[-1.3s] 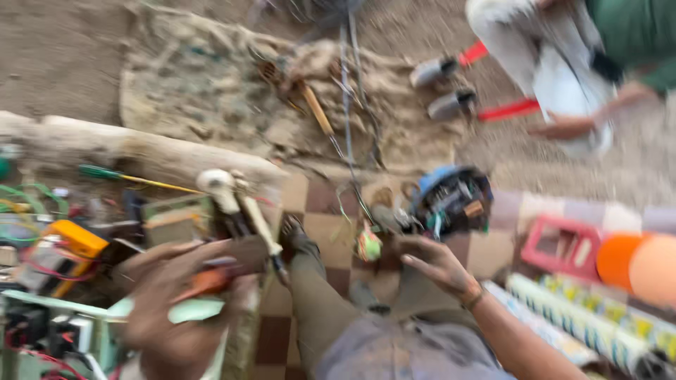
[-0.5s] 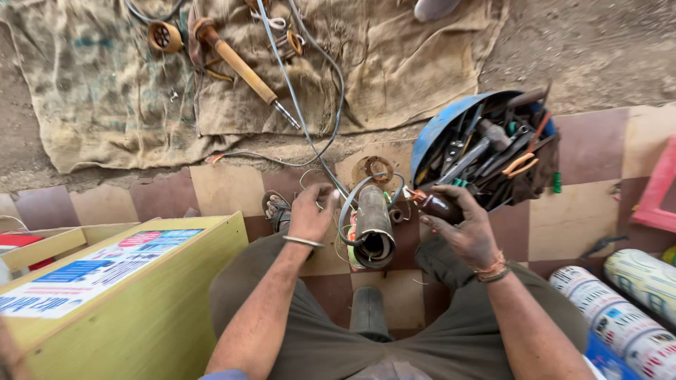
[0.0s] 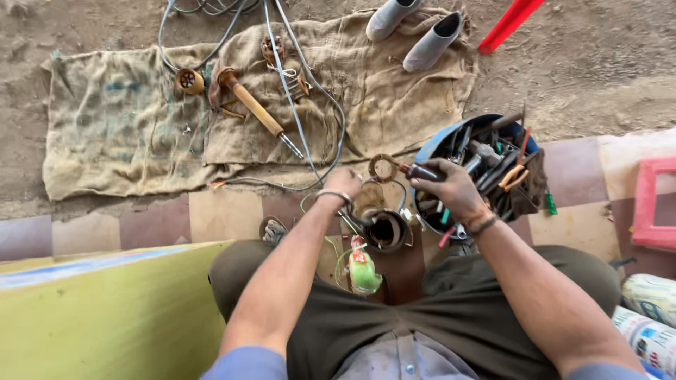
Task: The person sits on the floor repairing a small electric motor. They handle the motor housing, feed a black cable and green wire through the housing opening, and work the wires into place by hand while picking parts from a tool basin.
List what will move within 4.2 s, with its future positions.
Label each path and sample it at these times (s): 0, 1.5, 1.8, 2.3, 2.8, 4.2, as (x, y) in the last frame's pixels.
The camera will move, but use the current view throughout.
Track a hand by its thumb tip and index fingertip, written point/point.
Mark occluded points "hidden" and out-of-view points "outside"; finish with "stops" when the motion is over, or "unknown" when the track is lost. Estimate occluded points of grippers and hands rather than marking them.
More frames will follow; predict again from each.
small brown bottle with nozzle: (425, 173) (402, 177) (403, 176) (401, 176) (399, 175) (568, 154)
left hand: (365, 174)/(359, 177) (369, 169)/(373, 178) (369, 170)/(376, 178) (370, 169)/(377, 175) stops
right hand: (412, 183)/(414, 167) (400, 182)/(400, 163) (407, 182)/(399, 161) (409, 183)/(398, 162) (407, 182)/(397, 161) (552, 177)/(568, 154)

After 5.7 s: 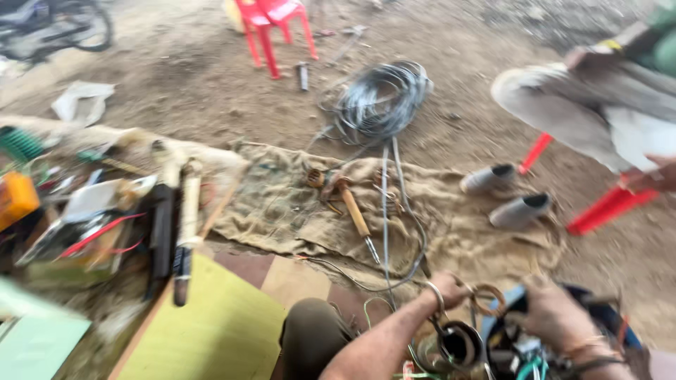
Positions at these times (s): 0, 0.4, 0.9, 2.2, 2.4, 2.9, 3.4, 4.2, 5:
rusty metal ring flange: (487, 301) hidden hidden hidden hidden hidden hidden (468, 295) (481, 301)
dark grey motor cable: (438, 329) (457, 301) (463, 333) (507, 374) (506, 366) (498, 348) (505, 363) (466, 348) (469, 337)
left hand: (477, 288)/(466, 289) (472, 278)/(473, 291) (490, 316)/(496, 330) (501, 322)/(509, 335) (498, 318)/(506, 330) (494, 306)/(502, 318) (492, 306)/(499, 317) (483, 285)/(491, 295) (472, 279)/(483, 286)
right hand: (511, 318)/(514, 274) (467, 310)/(472, 275) (470, 330)/(477, 299) (481, 333)/(473, 315) (475, 325)/(470, 309) (472, 317)/(465, 302) (478, 319)/(464, 307) (475, 301)/(469, 279) (490, 289)/(477, 289)

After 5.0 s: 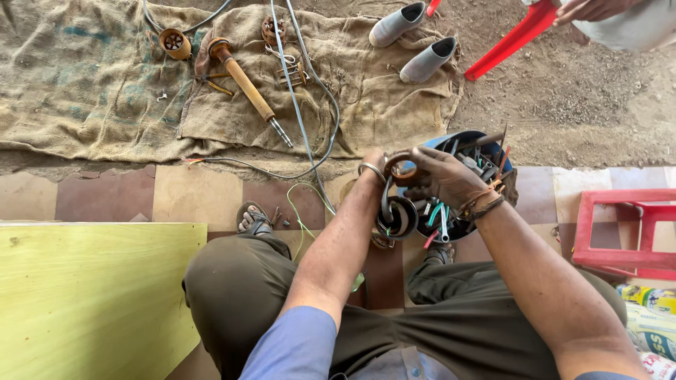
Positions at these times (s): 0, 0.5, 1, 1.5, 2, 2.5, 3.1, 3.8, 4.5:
rusty metal ring flange: (405, 168) (391, 165) hidden hidden hidden (402, 177) (401, 171) (394, 171) (408, 168)
dark grey motor cable: (386, 197) (386, 195) (396, 203) (396, 205) (399, 206) (402, 208) (392, 202) (371, 190) (391, 190)
left hand: (387, 142)/(397, 147) (383, 141)/(393, 145) (379, 145)/(390, 148) (374, 140)/(388, 149) (374, 136)/(390, 148) (374, 137)/(394, 154) (389, 133)/(410, 157) (412, 162)/(387, 144) (409, 153)/(405, 156)
right hand: (414, 154)/(400, 156) (370, 149)/(374, 156) (372, 175)/(378, 174) (369, 167)/(373, 177) (367, 179)/(380, 179) (379, 170)/(386, 181) (390, 155)/(406, 146) (358, 202)/(370, 197) (394, 198)/(397, 191)

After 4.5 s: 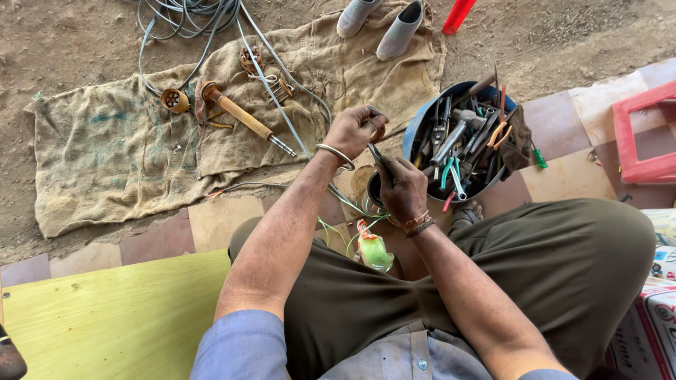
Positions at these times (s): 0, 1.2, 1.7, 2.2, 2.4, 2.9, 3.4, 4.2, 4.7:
rusty metal ring flange: (389, 134) (341, 152) (348, 150) (356, 148) (357, 147) (370, 158) (403, 141) hidden hidden
dark grey motor cable: (377, 158) (352, 172) (352, 177) (361, 172) (364, 172) (363, 177) (388, 176) (390, 180) (379, 169)
left hand: (384, 119)/(383, 123) (339, 131)/(342, 140) (353, 135)/(344, 144) (369, 132)/(362, 132) (342, 118)/(351, 133) (360, 133)/(368, 135) (385, 132)/(395, 133) (380, 126)/(387, 127) (371, 131)/(377, 131)
right hand: (379, 165)/(380, 158) (370, 185)/(367, 166) (362, 183)/(363, 175) (371, 185)/(366, 176) (377, 187)/(370, 177) (383, 179)/(382, 176) (383, 153)/(399, 137) (379, 170)/(387, 140) (372, 187)/(394, 150)

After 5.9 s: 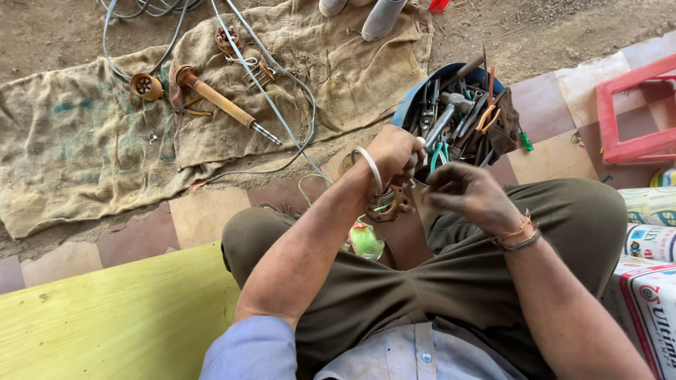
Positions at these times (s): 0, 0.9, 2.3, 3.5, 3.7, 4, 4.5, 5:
rusty metal ring flange: (387, 204) (382, 179) (385, 160) (386, 171) (392, 180) (390, 178) (381, 185) (367, 184)
dark grey motor cable: (407, 185) (413, 154) (417, 192) (404, 162) (410, 174) (400, 179) (407, 205) (398, 208)
left hand: (423, 144)/(421, 156) (354, 137)/(352, 133) (400, 167)/(375, 136) (388, 173)/(375, 142) (391, 172)/(381, 149) (399, 178)/(376, 151) (393, 186)/(380, 164) (374, 186)/(372, 171)
right hand: (428, 197)/(426, 170) (420, 165)/(413, 165) (404, 142)/(412, 162) (406, 169)/(412, 162) (412, 182)/(420, 166) (407, 205)/(408, 190) (618, 211)/(628, 210) (475, 206)/(497, 206)

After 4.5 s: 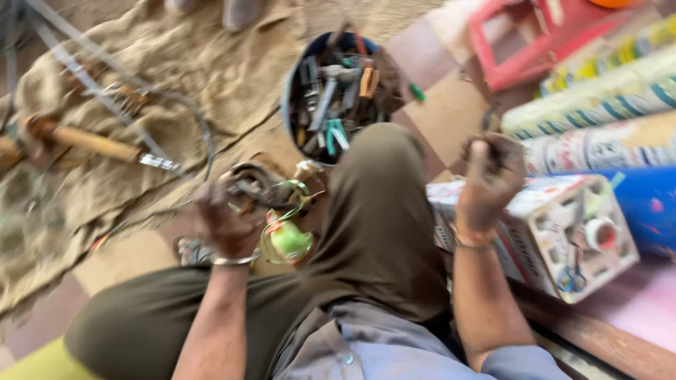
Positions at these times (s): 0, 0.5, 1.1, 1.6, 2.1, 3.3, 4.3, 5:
small brown bottle with nozzle: hidden hidden (425, 88) (253, 89) (222, 131) (210, 144) (202, 144) (204, 142)
rusty metal ring flange: (241, 194) (227, 197) (217, 191) (212, 183) (210, 178) (209, 184) stops
dark grey motor cable: (277, 205) (271, 210) (244, 197) (238, 189) (232, 180) (236, 192) stops
left hand: (258, 189)/(228, 174) (240, 195)/(224, 183) (234, 183)/(187, 165) (232, 180)/(179, 161) (232, 176)/(180, 162) (232, 180)/(180, 162) stops
right hand: (465, 149)/(470, 146) (382, 169)/(402, 162) (405, 77)/(425, 68) (245, 74)/(227, 23) (225, 137)/(191, 124) (223, 142)/(185, 149) stops

